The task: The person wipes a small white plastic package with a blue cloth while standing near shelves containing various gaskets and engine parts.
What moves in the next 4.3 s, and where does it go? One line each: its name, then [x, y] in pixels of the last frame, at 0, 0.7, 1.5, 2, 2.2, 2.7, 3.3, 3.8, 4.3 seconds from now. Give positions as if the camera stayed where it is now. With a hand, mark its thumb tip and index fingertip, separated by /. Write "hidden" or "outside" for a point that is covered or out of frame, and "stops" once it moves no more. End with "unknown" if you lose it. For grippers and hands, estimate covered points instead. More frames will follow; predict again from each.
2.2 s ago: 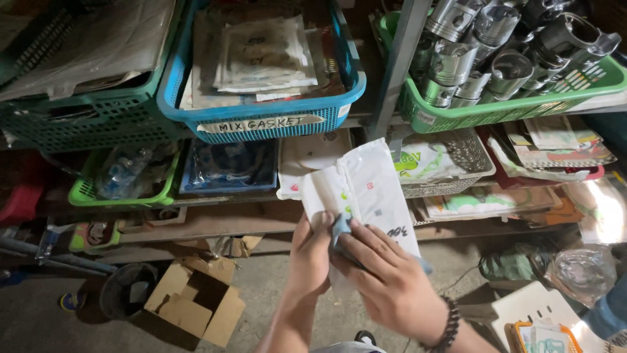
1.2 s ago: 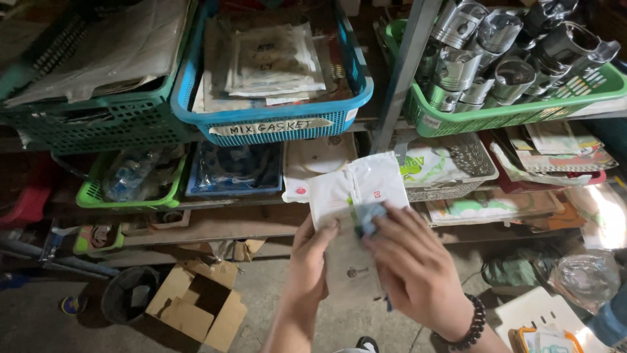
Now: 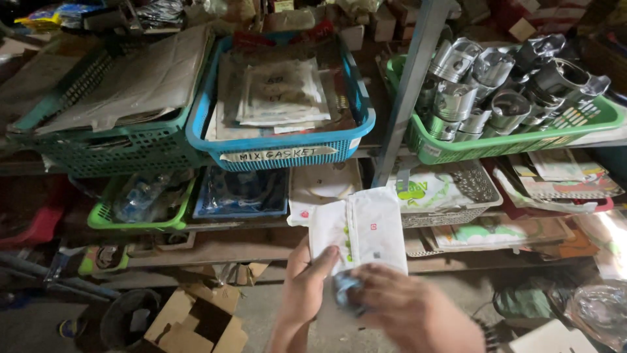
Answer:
white plastic package with green apple logo: [360, 253] [363, 257] [367, 270] [365, 266] [361, 256] [362, 252] [360, 257] [360, 249] [364, 256]
blue cloth: [347, 291] [355, 280] [363, 240] [371, 237] [350, 281] [363, 259] [368, 247] [353, 292] [368, 252]
left hand: [332, 250]/[345, 247] [340, 252]/[351, 242] [351, 264]/[357, 246] [350, 260]/[355, 237] [339, 252]/[346, 231] [344, 250]/[352, 232] [341, 252]/[349, 233] [339, 248]/[343, 233] [344, 249]/[353, 239]
right hand: [370, 316]/[355, 317] [375, 303]/[361, 286] [384, 280]/[357, 256] [385, 282]/[364, 257] [364, 306]/[353, 295] [374, 288]/[373, 298] [378, 286]/[367, 274] [376, 301]/[364, 300] [379, 269]/[375, 245]

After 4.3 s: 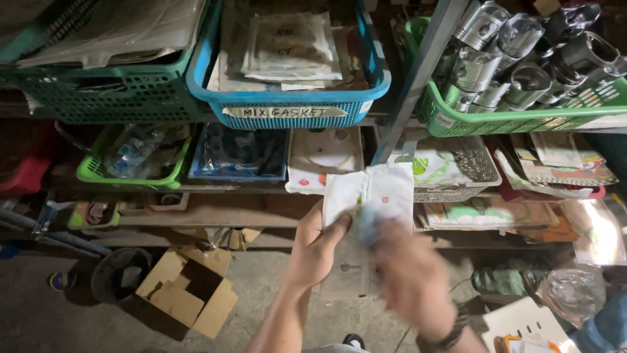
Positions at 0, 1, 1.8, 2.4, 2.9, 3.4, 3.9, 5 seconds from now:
white plastic package with green apple logo: [365, 228] [360, 230] [379, 231] [364, 224] [365, 230] [369, 228] [367, 226] [364, 209]
blue cloth: [370, 225] [358, 231] [354, 209] [368, 261] [361, 237] [355, 252] [392, 230] [384, 245]
left hand: [345, 220]/[355, 211] [339, 228]/[345, 209] [355, 237]/[355, 210] [340, 219]/[342, 199] [344, 227]/[350, 206] [345, 221]/[350, 203] [348, 218]/[353, 190] [339, 209]/[342, 182]
right hand: [379, 243]/[378, 219] [379, 270]/[367, 254] [365, 250]/[344, 223] [373, 290]/[364, 278] [368, 262]/[361, 254] [371, 272]/[365, 277] [401, 259]/[392, 237] [391, 268]/[380, 256]

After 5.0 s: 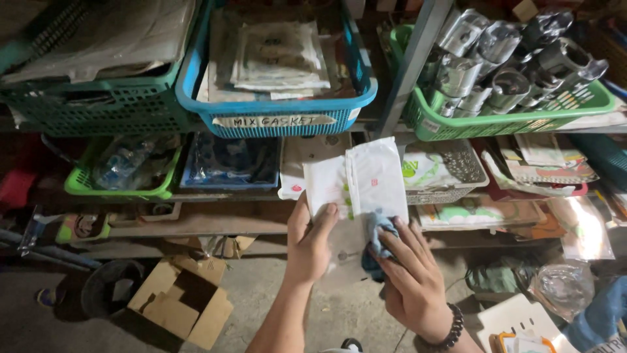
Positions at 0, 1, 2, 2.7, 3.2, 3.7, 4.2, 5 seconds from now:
white plastic package with green apple logo: [358, 211] [355, 216] [354, 236] [383, 231] [426, 239] [453, 243] [452, 241] [422, 233]
blue cloth: [378, 245] [349, 277] [367, 260] [385, 269] [431, 268] [408, 289] [410, 279] [419, 270]
left hand: [333, 211]/[335, 184] [335, 231]/[358, 173] [317, 221]/[373, 178] [342, 233]/[362, 215] [390, 216]/[424, 208] [407, 210]/[445, 208] [410, 215]/[458, 213] [384, 222]/[441, 206]
right hand: [386, 269]/[375, 256] [363, 273]/[357, 252] [386, 230]/[376, 197] [406, 260]/[387, 223] [455, 247]/[448, 228] [419, 283]/[411, 262] [426, 264]/[415, 249] [444, 255]/[442, 230]

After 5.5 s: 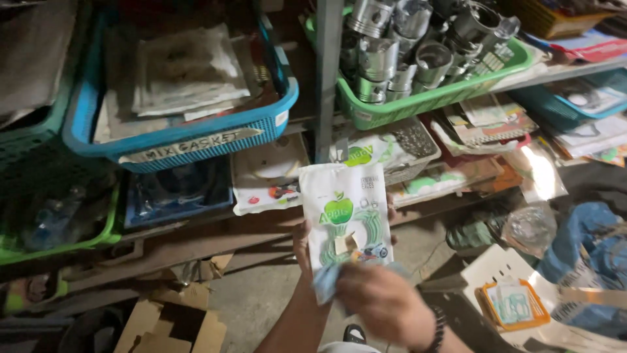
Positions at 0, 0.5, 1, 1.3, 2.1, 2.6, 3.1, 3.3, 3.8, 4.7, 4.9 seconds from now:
white plastic package with green apple logo: [348, 227] [324, 225] [290, 219] [284, 225] [281, 238] [278, 235] [276, 236] [299, 233] [296, 237] [288, 228] [288, 225]
blue cloth: [331, 281] [338, 235] [298, 265] [287, 274] [298, 266] [285, 268] [299, 268] [314, 250] [311, 251] [295, 243] [296, 240]
left hand: [312, 221]/[360, 183] [289, 219]/[339, 180] [244, 224]/[311, 162] [233, 225]/[306, 170] [242, 237]/[295, 186] [239, 240]/[292, 179] [247, 238]/[298, 198] [265, 230]/[302, 212] [275, 232]/[295, 224] [261, 229]/[272, 208] [261, 225]/[268, 202]
right hand: [340, 300]/[340, 303] [336, 247]/[333, 234] [313, 264]/[294, 249] [307, 282]/[287, 276] [298, 274]/[297, 257] [292, 279]/[281, 268] [304, 252]/[297, 252] [318, 246]/[311, 228] [320, 244]/[312, 226] [294, 236]/[292, 203] [294, 242]/[292, 204]

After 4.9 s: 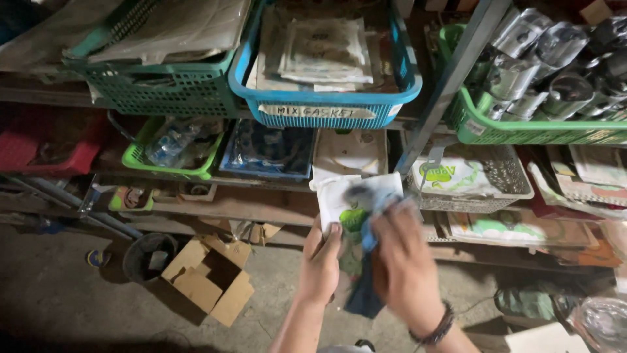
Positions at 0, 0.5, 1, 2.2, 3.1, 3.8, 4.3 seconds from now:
white plastic package with green apple logo: [361, 235] [370, 235] [370, 254] [379, 243] [390, 242] [401, 248] [394, 223]
blue cloth: [371, 250] [346, 240] [378, 252] [398, 238] [383, 274] [416, 237] [381, 247]
left hand: [336, 230]/[345, 210] [344, 233]/[354, 211] [358, 244]/[373, 234] [359, 241]/[372, 235] [364, 242]/[379, 237] [373, 235]/[391, 228] [362, 217]/[376, 208]
right hand: [368, 251]/[375, 215] [345, 278]/[345, 238] [386, 255]/[383, 219] [406, 262]/[406, 222] [414, 288]/[407, 251] [420, 268]/[420, 246] [411, 264]/[401, 241]

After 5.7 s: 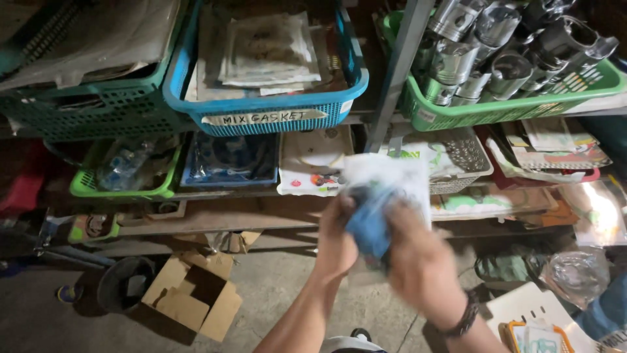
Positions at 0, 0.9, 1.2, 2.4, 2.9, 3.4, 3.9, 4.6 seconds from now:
white plastic package with green apple logo: [387, 216] [393, 215] [390, 218] [390, 225] [385, 232] [374, 219] [390, 235] [399, 254]
blue cloth: [370, 224] [369, 224] [378, 238] [387, 221] [400, 229] [367, 237] [425, 252] [441, 237]
left hand: [354, 206]/[366, 188] [368, 220]/[369, 195] [357, 209]/[369, 216] [361, 232]/[373, 216] [358, 214]/[369, 203] [341, 215]/[351, 208] [365, 226]/[374, 224] [375, 234]/[383, 233]
right hand: [391, 246]/[390, 239] [373, 254]/[374, 237] [401, 266]/[395, 240] [395, 259]/[387, 231] [399, 265]/[400, 228] [367, 278]/[364, 248] [422, 268]/[426, 240] [447, 237]/[443, 231]

